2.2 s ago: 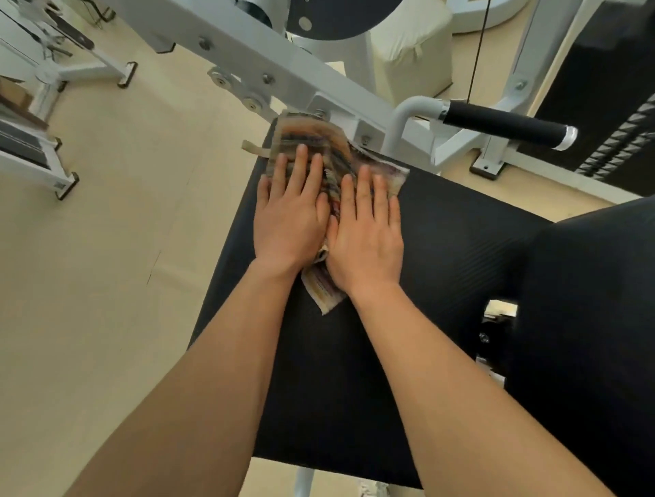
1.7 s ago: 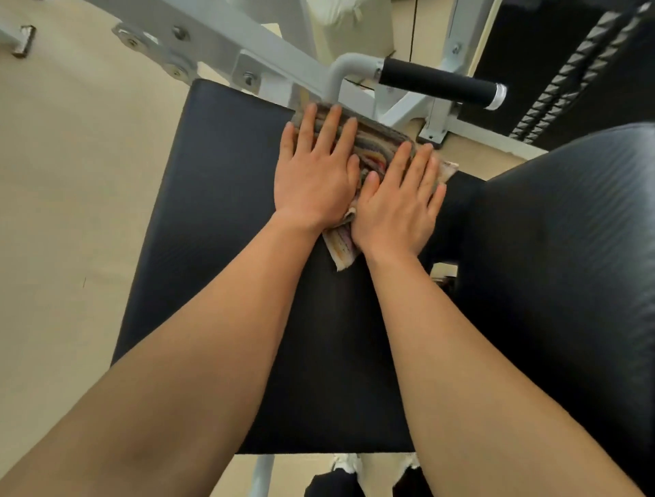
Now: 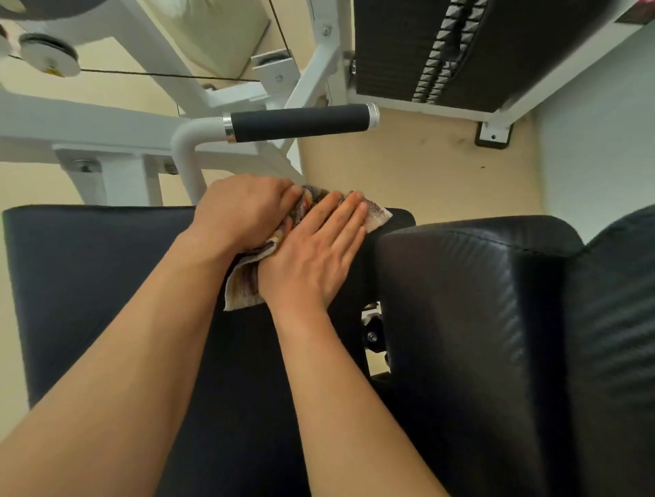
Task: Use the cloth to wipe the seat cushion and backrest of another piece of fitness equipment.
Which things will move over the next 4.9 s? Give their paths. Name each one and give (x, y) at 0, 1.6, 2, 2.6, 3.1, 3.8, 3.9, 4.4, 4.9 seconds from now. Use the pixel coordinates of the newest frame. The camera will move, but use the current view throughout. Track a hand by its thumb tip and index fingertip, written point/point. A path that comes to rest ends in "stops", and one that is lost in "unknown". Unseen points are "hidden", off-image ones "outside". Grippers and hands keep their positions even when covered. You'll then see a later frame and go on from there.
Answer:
striped multicolored cloth: (295, 220) (326, 244) (327, 242) (289, 232) (200, 246) (207, 447) (189, 474) outside outside
left hand: (299, 183)/(285, 198) (328, 230)/(352, 201) (336, 226)/(355, 207) (276, 208)/(290, 198) (146, 209)/(167, 217) (187, 484)/(132, 469) outside outside outside/(69, 489)

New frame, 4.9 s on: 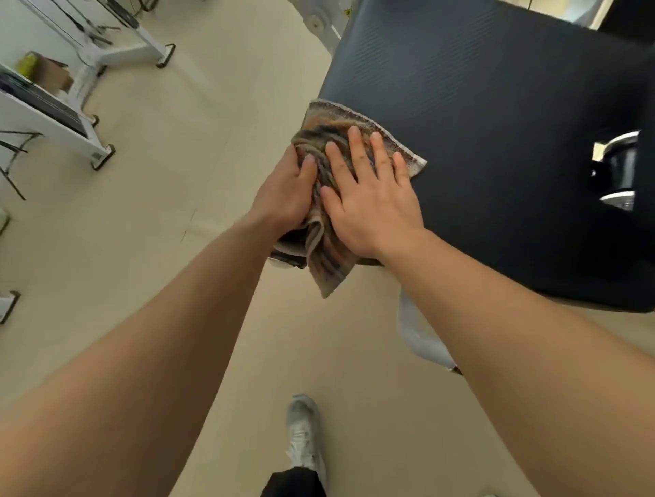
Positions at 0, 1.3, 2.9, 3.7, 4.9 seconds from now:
striped multicolored cloth: (327, 184) (324, 171) (361, 33) (291, 214) (298, 213)
left hand: (310, 155)/(312, 147) (300, 160)/(313, 135) (340, 58)/(348, 40) (289, 248)/(281, 215) (306, 247)/(275, 211)
right hand: (326, 182)/(336, 139) (307, 162)/(333, 120) (352, 31)/(370, 3) (314, 249)/(304, 195) (328, 259)/(300, 191)

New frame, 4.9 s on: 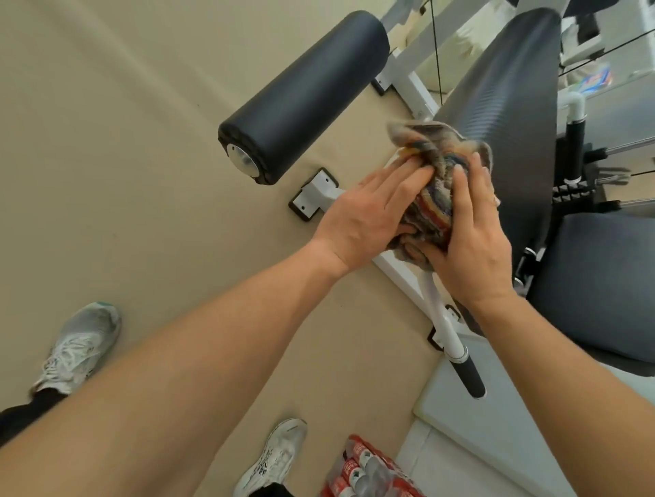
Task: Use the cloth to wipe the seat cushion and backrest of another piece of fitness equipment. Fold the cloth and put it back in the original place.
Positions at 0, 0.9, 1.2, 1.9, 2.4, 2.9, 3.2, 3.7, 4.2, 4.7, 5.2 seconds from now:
striped multicolored cloth: (438, 184) (383, 1) outside (524, 20) (545, 28) (516, 36) (497, 12) outside outside outside outside
left hand: (418, 219)/(425, 166) outside outside outside outside outside outside outside outside outside outside
right hand: (415, 237)/(463, 171) outside outside (508, 4)/(522, 21) (552, 15)/(535, 36) (521, 5)/(525, 29) outside/(515, 6) outside outside outside outside

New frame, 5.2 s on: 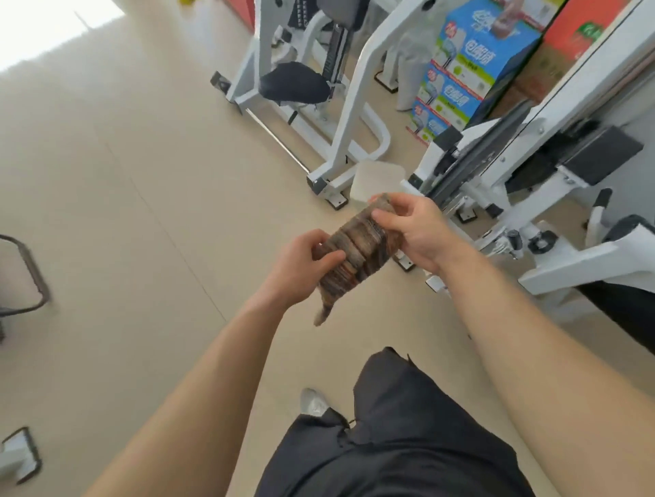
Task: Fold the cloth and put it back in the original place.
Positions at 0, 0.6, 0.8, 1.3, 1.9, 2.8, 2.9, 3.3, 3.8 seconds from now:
striped multicolored cloth: (357, 251) (333, 118) (334, 78) (339, 16) outside outside outside (405, 3) (394, 79)
left hand: (343, 252)/(335, 257) (316, 112)/(318, 119) (330, 68)/(334, 71) outside/(350, 1) outside outside outside outside/(404, 1) (389, 62)/(387, 53)
right hand: (372, 215)/(370, 204) (355, 94)/(352, 88) (337, 66)/(333, 52) (349, 18)/outside outside outside outside (418, 4)/(418, 0) (404, 87)/(411, 95)

